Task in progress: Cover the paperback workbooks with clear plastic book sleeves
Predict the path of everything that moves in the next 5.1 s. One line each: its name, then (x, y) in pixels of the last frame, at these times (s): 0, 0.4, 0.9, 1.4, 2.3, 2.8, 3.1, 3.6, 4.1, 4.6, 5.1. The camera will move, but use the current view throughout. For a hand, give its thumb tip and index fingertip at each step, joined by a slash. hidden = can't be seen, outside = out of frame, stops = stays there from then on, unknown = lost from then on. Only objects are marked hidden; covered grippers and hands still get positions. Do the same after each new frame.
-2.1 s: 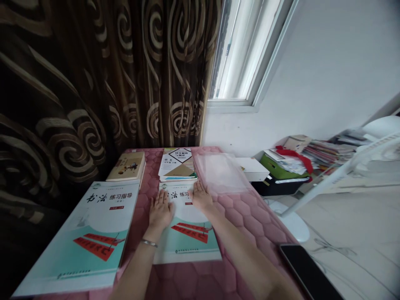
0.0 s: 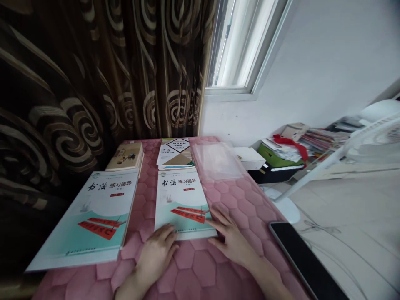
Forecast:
white and teal calligraphy workbook in a clear sleeve: (182, 201) (182, 199) (182, 202) (181, 201) (181, 202) (181, 201) (181, 202) (180, 218) (183, 235) (190, 191) (185, 191)
left hand: (172, 243)/(178, 236) (173, 238)/(179, 236) (162, 241)/(166, 240) (160, 241)/(168, 236) (157, 241)/(162, 239) (156, 240)/(159, 241) (157, 223)/(158, 226) (147, 239)/(150, 239) (144, 221)/(151, 219) (168, 176)/(172, 176) (162, 192)/(166, 187)
right hand: (210, 239)/(202, 222) (179, 242)/(178, 239) (209, 236)/(205, 233) (213, 237)/(205, 231) (208, 236)/(204, 232) (216, 236)/(208, 232) (209, 223)/(208, 230) (185, 189)/(184, 185) unknown

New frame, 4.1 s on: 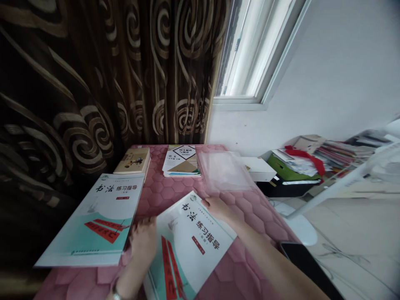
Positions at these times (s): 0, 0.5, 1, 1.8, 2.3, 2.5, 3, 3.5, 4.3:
white and teal calligraphy workbook in a clear sleeve: (185, 246) (194, 200) (190, 200) stops
left hand: (147, 227)/(154, 226) (173, 183)/(177, 182) (166, 199)/(170, 193) (180, 221)/(185, 216) (163, 219)/(168, 214) (154, 219)/(161, 209) (153, 219)/(156, 200) (148, 222)/(155, 201) (172, 221)/(173, 211)

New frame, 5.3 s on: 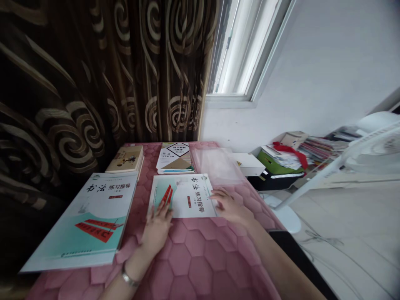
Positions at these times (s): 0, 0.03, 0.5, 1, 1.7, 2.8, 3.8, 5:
white and teal calligraphy workbook in a clear sleeve: (182, 195) (182, 195) (179, 196) (177, 219) (181, 194) stops
left hand: (164, 219)/(173, 211) (170, 219)/(178, 211) (176, 220)/(183, 216) (146, 208)/(153, 204) (161, 185)/(158, 179) (155, 219)/(161, 216) (163, 223)/(168, 218) (175, 225)/(170, 212)
right hand: (211, 201)/(205, 196) (211, 201)/(205, 196) (181, 178)/(181, 177) (198, 206)/(199, 211) (201, 186)/(196, 179) (205, 202)/(200, 195) (201, 219)/(199, 216) (180, 224)/(184, 213)

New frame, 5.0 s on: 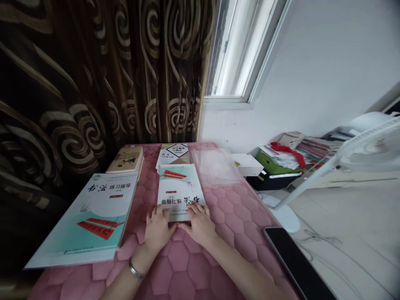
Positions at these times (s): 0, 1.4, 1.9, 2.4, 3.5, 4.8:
white and teal calligraphy workbook in a clear sleeve: (179, 190) (179, 191) (174, 213) (177, 210) (184, 191) (184, 192)
left hand: (174, 223)/(170, 211) (158, 205)/(157, 199) (146, 205)/(147, 198) (147, 203)/(154, 193) (153, 203)/(154, 198) (155, 213)/(159, 214)
right hand: (179, 222)/(184, 212) (200, 195)/(200, 193) (204, 206)/(204, 212) unknown

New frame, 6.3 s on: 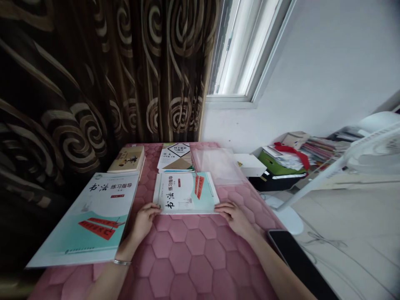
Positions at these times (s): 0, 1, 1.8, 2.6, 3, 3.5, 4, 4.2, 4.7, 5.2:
white and teal calligraphy workbook in a clear sleeve: (186, 192) (187, 216) (186, 210) (185, 215) (133, 210) (103, 215) stops
left hand: (153, 212)/(162, 212) (176, 238)/(186, 238) (159, 206)/(161, 197) (155, 203)/(155, 201) (98, 196)/(98, 190) (67, 206)/(68, 202) (65, 212)/(70, 216) (67, 212)/(70, 217) (66, 214)/(73, 216) (69, 210)/(70, 212)

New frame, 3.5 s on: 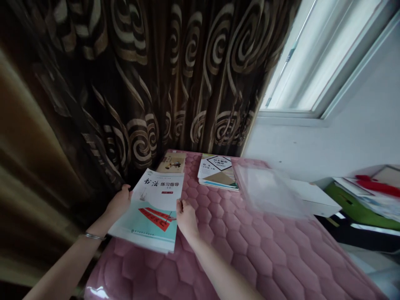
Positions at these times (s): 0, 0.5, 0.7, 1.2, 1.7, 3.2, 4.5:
left hand: (130, 191)/(129, 188) (128, 195)/(129, 200) (129, 196)/(129, 201) (128, 197)/(130, 200) (131, 194)/(129, 196) (187, 269)/(199, 264) (209, 219)/(211, 214)
right hand: (179, 200)/(175, 207) (177, 205)/(177, 197) (176, 205)/(177, 197) (176, 208)/(178, 198) (177, 208)/(178, 197) (195, 221)/(189, 213) (292, 193)/(283, 195)

